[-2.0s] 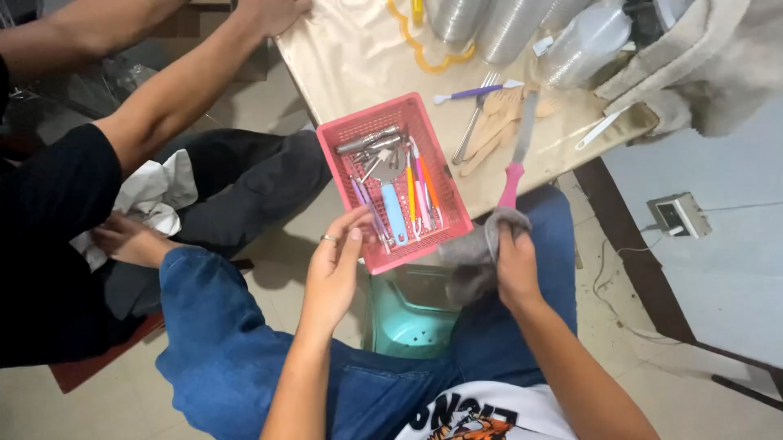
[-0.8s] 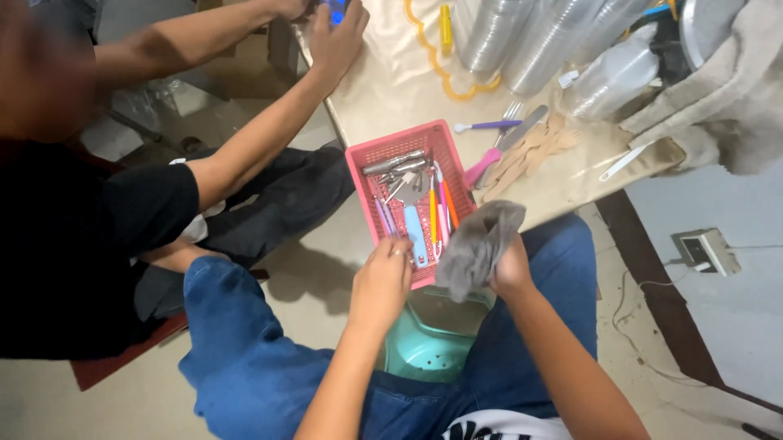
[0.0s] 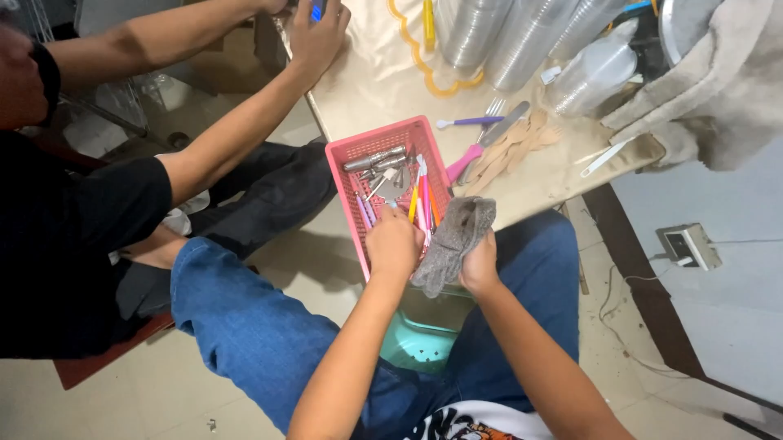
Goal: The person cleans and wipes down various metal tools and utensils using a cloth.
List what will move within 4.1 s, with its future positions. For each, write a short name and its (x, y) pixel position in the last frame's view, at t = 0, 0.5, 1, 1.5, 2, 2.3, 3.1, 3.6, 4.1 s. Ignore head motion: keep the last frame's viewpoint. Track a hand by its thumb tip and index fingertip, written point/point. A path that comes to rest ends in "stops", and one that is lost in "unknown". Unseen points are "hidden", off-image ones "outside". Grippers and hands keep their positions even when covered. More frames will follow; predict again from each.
gray cloth: (454, 242) (453, 232) (437, 232) (437, 243) (438, 243) (443, 240) (427, 245) (432, 242) (433, 239)
yellow modeling tool with white tips: (414, 202) (381, 207) (393, 230) (400, 243) (405, 264) (412, 259) (400, 264) (406, 259) (407, 247)
left hand: (410, 225)/(399, 221) (369, 231)/(381, 233) (382, 253)/(386, 248) (383, 262)/(388, 255) (394, 276)/(407, 282) (401, 270)/(411, 278) (390, 275)/(400, 284) (393, 265)/(413, 271) (397, 260)/(412, 256)
right hand: (471, 215)/(458, 211) (479, 208)/(455, 204) (448, 214)/(435, 208) (443, 221)/(437, 212) (439, 223)/(433, 214) (449, 216)/(438, 208) (424, 220)/(421, 214) (436, 216)/(432, 204) (430, 218)/(428, 205)

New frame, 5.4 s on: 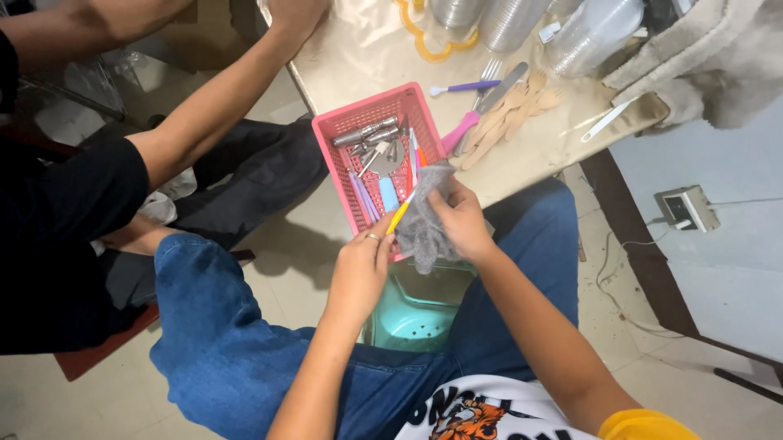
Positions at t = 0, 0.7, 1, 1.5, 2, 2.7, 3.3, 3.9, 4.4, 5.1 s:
gray cloth: (425, 220) (430, 217) (428, 223) (439, 217) (436, 216) (431, 216) (434, 216) (431, 204) (438, 196) (418, 192)
yellow modeling tool with white tips: (398, 218) (387, 241) (338, 237) (399, 240) (402, 225) (390, 235) (392, 238) (394, 209) (412, 212) (411, 230)
left hand: (391, 236)/(393, 211) (385, 251)/(387, 231) (334, 258)/(338, 244) (394, 253)/(399, 242) (394, 238)/(397, 232) (393, 240)/(393, 234) (394, 245)/(393, 234) (392, 220)/(390, 220) (410, 229)/(412, 223) (414, 245)/(407, 234)
right hand: (429, 193)/(424, 183) (434, 189)/(427, 178) (433, 191)/(423, 185) (450, 179)/(435, 171) (451, 177)/(435, 169) (445, 177)/(433, 163) (446, 177)/(433, 166) (440, 178)/(431, 162) (446, 175)/(439, 155) (440, 178)/(424, 171)

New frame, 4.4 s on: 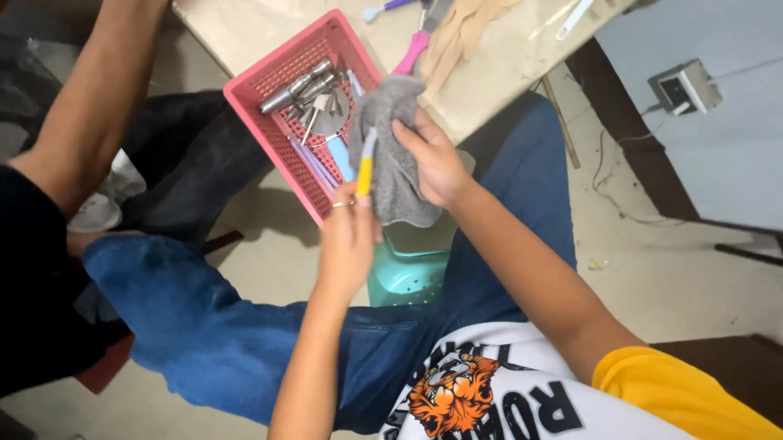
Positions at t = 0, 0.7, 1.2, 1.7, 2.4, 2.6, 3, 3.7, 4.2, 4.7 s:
gray cloth: (391, 153) (372, 151) (392, 151) (385, 164) (387, 155) (381, 162) (380, 159) (388, 157) stops
yellow modeling tool with white tips: (365, 178) (363, 202) (359, 188) (362, 195) (353, 198) (340, 188) (359, 186) (375, 156) (363, 145) (361, 143)
left hand: (364, 198)/(368, 190) (368, 218)/(361, 206) (364, 209)/(355, 199) (369, 213)/(368, 202) (361, 214)/(361, 200) (351, 210)/(346, 191) (369, 218)/(358, 200) (367, 220)/(374, 212) (337, 205)/(346, 197) (318, 202)/(325, 187)
right hand: (395, 127)/(383, 104) (391, 131)/(373, 126) (410, 126)/(381, 120) (382, 145)/(370, 130) (388, 137)/(379, 123) (378, 152)/(367, 136) (376, 142)/(368, 131) (402, 109)/(389, 101) stops

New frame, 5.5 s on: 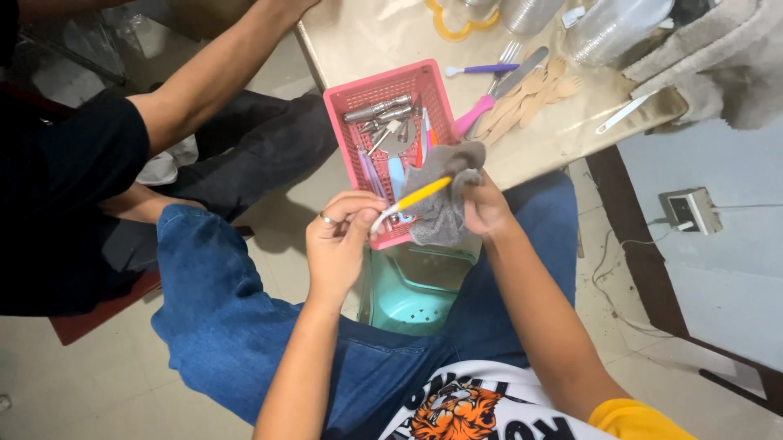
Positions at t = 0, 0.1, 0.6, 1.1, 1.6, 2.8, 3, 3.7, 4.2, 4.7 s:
gray cloth: (442, 192) (439, 192) (438, 200) (435, 205) (439, 204) (440, 204) (438, 205) stops
yellow modeling tool with white tips: (423, 193) (414, 200) (414, 185) (405, 194) (400, 190) (404, 191) (405, 188) (411, 183) (404, 180) (404, 175)
left hand: (373, 211)/(379, 207) (372, 211)/(379, 203) (351, 201)/(352, 169) (343, 196)/(344, 171) (355, 192)/(360, 177) (369, 199)/(384, 185) (359, 198)/(383, 182) (373, 202)/(379, 182) (344, 191)/(365, 177) (346, 187)/(368, 172)
right hand: (458, 188)/(453, 156) (455, 189)/(453, 160) (452, 190)/(446, 157) (440, 208)/(431, 174) (439, 201)/(435, 169) (437, 194)/(432, 165) (439, 184)/(432, 163) (445, 171)/(430, 164) stops

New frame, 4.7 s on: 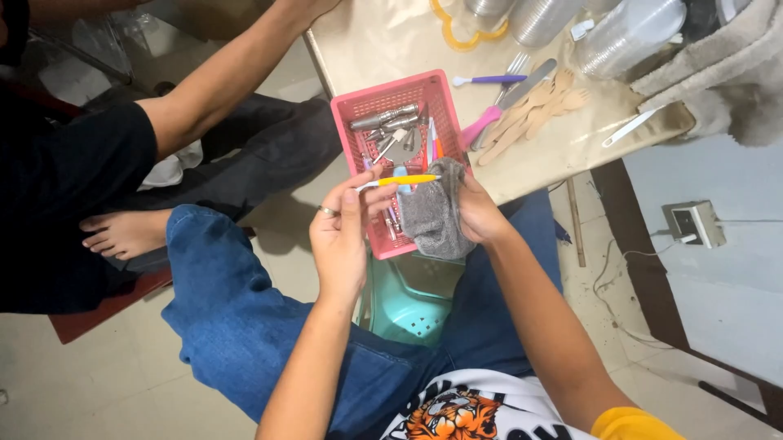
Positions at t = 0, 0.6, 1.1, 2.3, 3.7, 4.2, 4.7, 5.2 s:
yellow modeling tool with white tips: (406, 180) (416, 184) (414, 187) (418, 191) (397, 189) (427, 209) (414, 161) (392, 198)
left hand: (349, 190)/(371, 175) (363, 198)/(384, 185) (378, 202)/(388, 190) (391, 212)/(389, 189) (394, 211)/(396, 221) (430, 244)/(416, 248) (402, 215)/(379, 179) (392, 202)/(387, 192)
right hand: (445, 176)/(430, 165) (445, 177)/(427, 174) (446, 175)/(430, 171) (453, 173)/(445, 162) (461, 165)/(444, 161) (452, 171)/(444, 163) (427, 203)/(420, 185) (421, 222)/(408, 204)

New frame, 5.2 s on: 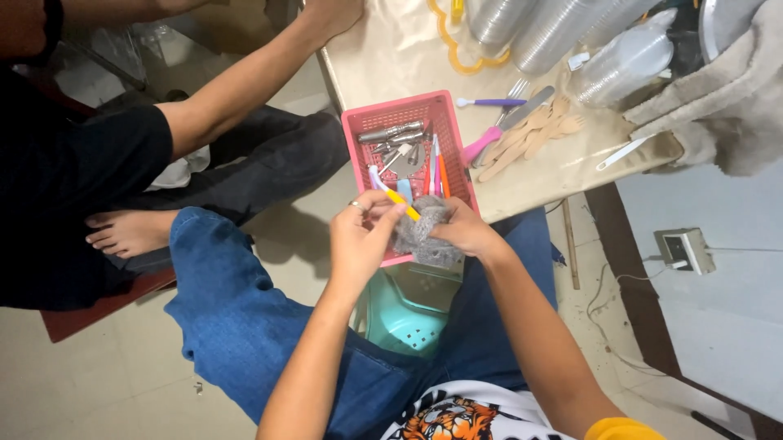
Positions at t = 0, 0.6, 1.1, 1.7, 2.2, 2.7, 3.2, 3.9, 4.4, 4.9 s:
gray cloth: (428, 230) (434, 217) (449, 206) (453, 200) (481, 205) (476, 204) (463, 199) (426, 212) (436, 205) (436, 206)
yellow modeling tool with white tips: (403, 204) (421, 150) (483, 148) (510, 138) stops
lavender ball-tip modeling tool: (382, 190) (382, 190) (382, 190) (382, 190) (387, 184) (388, 187) (412, 179) (400, 212) (415, 196) (418, 198)
left hand: (400, 208)/(396, 199) (368, 191)/(356, 166) (384, 199)/(386, 187) (390, 210)/(391, 199) (399, 219)/(392, 213) (409, 221)/(397, 213) (387, 198)/(386, 200) (373, 200)/(369, 201) (392, 209)/(376, 179) (385, 201)/(365, 211)
right hand: (425, 231)/(413, 213) (453, 189)/(440, 182) (487, 172)/(466, 166) (481, 178)/(462, 168) (516, 180)/(488, 164) (514, 175)/(484, 162) (503, 170)/(479, 155) (427, 206)/(418, 190) (445, 185)/(434, 176) (447, 184)/(435, 179)

